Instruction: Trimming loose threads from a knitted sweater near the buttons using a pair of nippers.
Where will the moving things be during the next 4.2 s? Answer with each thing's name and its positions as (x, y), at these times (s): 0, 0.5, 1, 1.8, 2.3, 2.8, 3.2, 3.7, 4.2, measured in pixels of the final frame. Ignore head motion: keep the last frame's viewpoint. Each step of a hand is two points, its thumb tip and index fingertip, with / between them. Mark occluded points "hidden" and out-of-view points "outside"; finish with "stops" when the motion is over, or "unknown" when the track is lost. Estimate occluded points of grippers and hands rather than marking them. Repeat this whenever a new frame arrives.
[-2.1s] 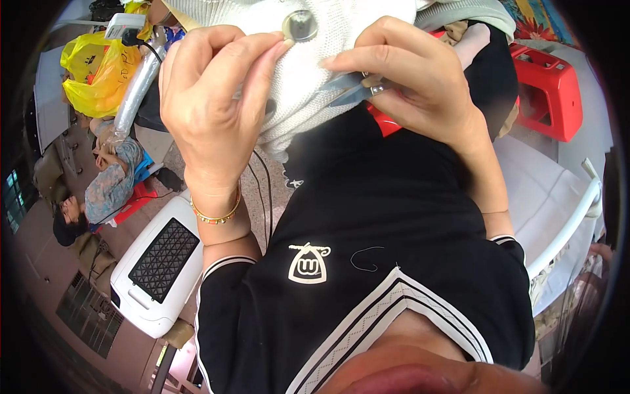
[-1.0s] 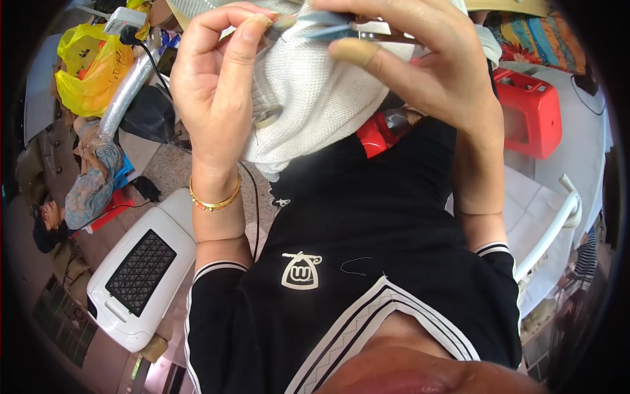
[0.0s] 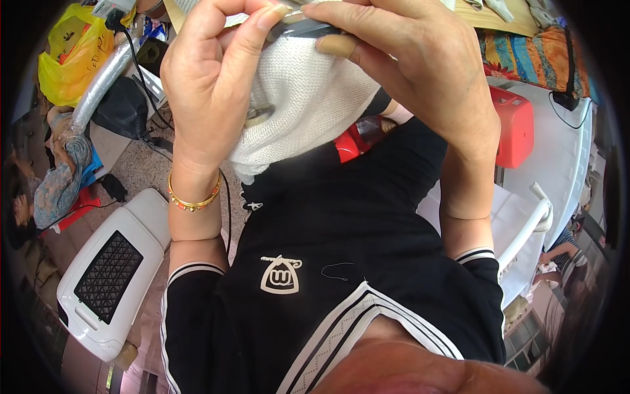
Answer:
metal thread nippers: (313, 29) (319, 28) (312, 30) hidden hidden (386, 53) (387, 44) (402, 74) (394, 72)
white knitted buttoned sweater: (300, 98) (307, 98) (311, 97) (340, 54) (336, 77) (302, 84) (328, 83) (330, 103) (342, 95)
left hand: (254, 19)/(264, 5) (253, 19)/(266, 10) (266, 23)/(274, 13) (299, 94)/(335, 80) (233, 109)/(254, 104) (274, 84)/(278, 52) (335, 33)/(381, 11) (335, 11)/(333, 4) (346, 16)/(333, 11)
right hand: (338, 52)/(321, 10) (328, 34)/(324, 2) (344, 41)/(344, 19) outside outside (365, 47)/(350, 48) (361, 56)/(349, 40) (366, 60)/(389, 22) (372, 59)/(389, 52)

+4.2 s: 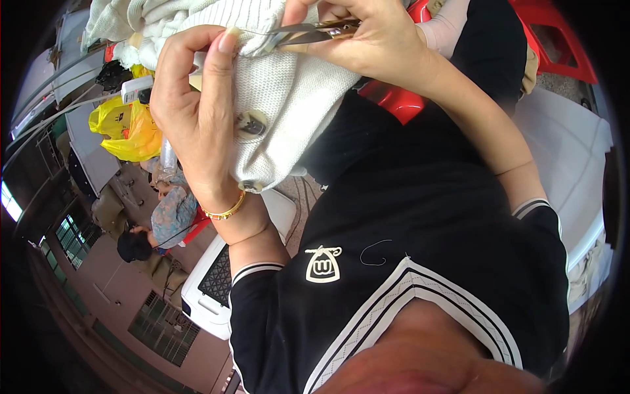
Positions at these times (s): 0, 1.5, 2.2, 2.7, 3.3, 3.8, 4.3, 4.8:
metal thread nippers: (317, 33) (331, 42) (331, 32) (302, 17) outside (278, 14) outside outside
white knitted buttoned sweater: (281, 89) (289, 90) (289, 89) (283, 87) (290, 66) (285, 73) (281, 64) (290, 62)
left hand: (228, 36)/(224, 37) (262, 42)/(256, 15) (251, 36)/(251, 20) (251, 35)/(247, 24) (235, 38)/(224, 36) (238, 43)/(221, 42) (212, 43)/(207, 14) (244, 24)/(234, 14)
right hand: (289, 38)/(288, 24) (309, 42)/(282, 29) (306, 57)/(282, 23) (314, 62)/(284, 28) (310, 11)/outside (298, 28)/outside (308, 4)/outside (300, 7)/outside

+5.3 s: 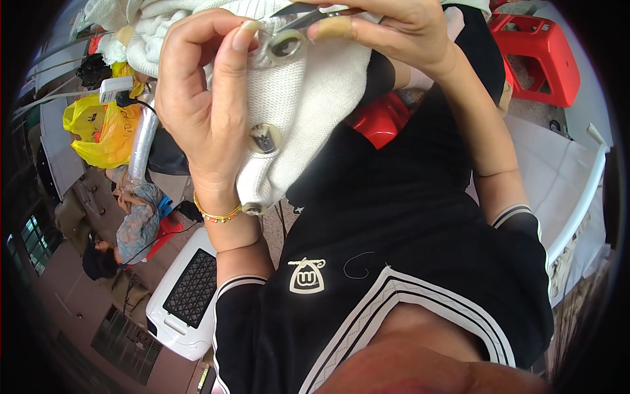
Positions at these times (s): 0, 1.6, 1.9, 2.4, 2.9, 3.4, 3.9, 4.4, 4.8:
white knitted buttoned sweater: (300, 94) (283, 115) (283, 109) (332, 64) (388, 37) (425, 9) outside hidden (472, 223)
left hand: (245, 31)/(244, 19) (136, 95)/(139, 73) (267, 143)/(248, 120) (215, 17)/outside outside outside unknown

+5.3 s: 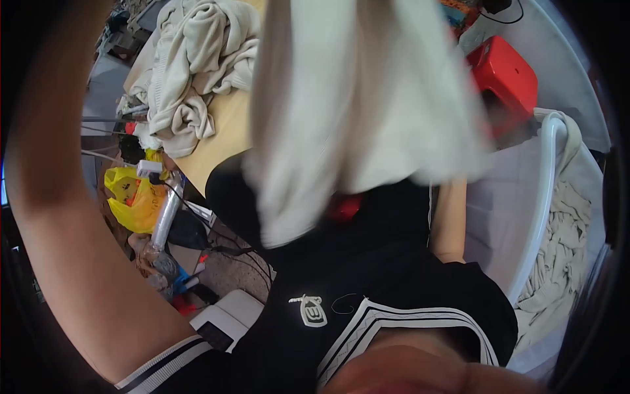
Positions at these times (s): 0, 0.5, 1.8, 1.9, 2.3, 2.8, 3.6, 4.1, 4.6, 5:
metal thread nippers: (471, 137) (457, 131) (388, 108) (386, 105) (321, 109) outside (296, 152) (289, 232) (276, 80) (268, 63)
white knitted buttoned sweater: (354, 108) (249, 60) hidden hidden hidden hidden hidden hidden hidden hidden
white knitted buttoned sweater: hidden hidden (258, 131) (256, 168) (268, 167) (219, 174) (263, 171) (260, 134) (262, 165) (254, 150)
left hand: outside/(449, 10) (300, 3)/(292, 0) (191, 167)/(198, 156) (212, 263)/(224, 240) (199, 157)/(199, 157) (166, 185)/(171, 171) (237, 184)/(244, 169) (251, 57)/(239, 52) (278, 136)/(288, 120) (212, 83)/(217, 66)
right hand: (457, 106)/(451, 105) (453, 128)/(446, 127) (371, 112)/(366, 115) (369, 110)/(364, 114) (313, 119)/(310, 95) (318, 3)/(309, 13) (261, 130)/(262, 110) (286, 247)/(297, 231) (262, 92)/(264, 85) (254, 92)/(257, 93)

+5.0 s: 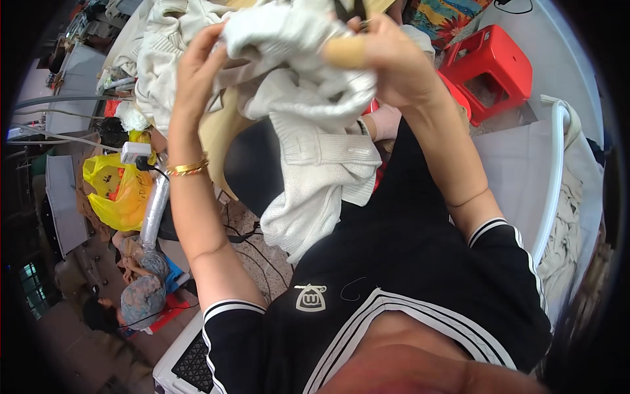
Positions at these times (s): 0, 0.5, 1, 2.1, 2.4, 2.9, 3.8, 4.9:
metal thread nippers: (352, 14) (421, 24) (391, 75) (340, 108) (331, 119) (311, 105) (298, 117) (290, 120)
white knitted buttoned sweater: (310, 118) (295, 156) (308, 163) (310, 159) (302, 158) (290, 155) (291, 166) (290, 168)
left hand: (225, 44)/(230, 25) (230, 279)/(217, 186) (280, 185)/(258, 156) (257, 146)/(268, 118) (269, 129)/(271, 115) (259, 121)/(261, 115) stops
right hand: (332, 43)/(324, 47) (438, 33)/(401, 38) (360, 81)/(361, 56) (327, 133)/(321, 124) (323, 146)/(314, 133) (310, 122)/(297, 88) (320, 114)/(294, 99) (304, 126)/(285, 101)

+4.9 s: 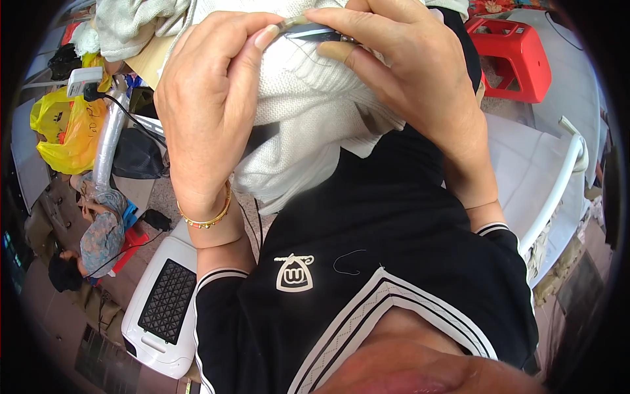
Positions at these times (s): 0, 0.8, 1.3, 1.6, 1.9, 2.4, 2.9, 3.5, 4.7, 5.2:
metal thread nippers: (317, 33) (323, 31) (314, 31) (320, 27) (342, 39) (448, 2) (398, 16) (330, 48) (331, 44) (308, 33)
white knitted buttoned sweater: (300, 103) (302, 106) (305, 101) (302, 104) (287, 99) (286, 92) (303, 97) (306, 105) (305, 105) (303, 100)
left hand: (267, 33)/(273, 23) (261, 32)/(268, 22) (265, 33)/(268, 24) (250, 33)/(254, 18) (176, 80)/(199, 46) (142, 117)/(148, 91) (170, 136)/(167, 134) (266, 71)/(250, 51) (266, 33)/(252, 29) (252, 38)/(244, 33)
right hand: (336, 47)/(319, 5) (340, 51)/(319, 3) (328, 41)/(315, 7) (332, 35)/(320, 6) (326, 64)/(322, 41) (437, 18)/(409, 2) (439, 9)/(425, 2) (326, 46)/(294, 8) (325, 57)/(327, 17) (313, 50)/(312, 12)

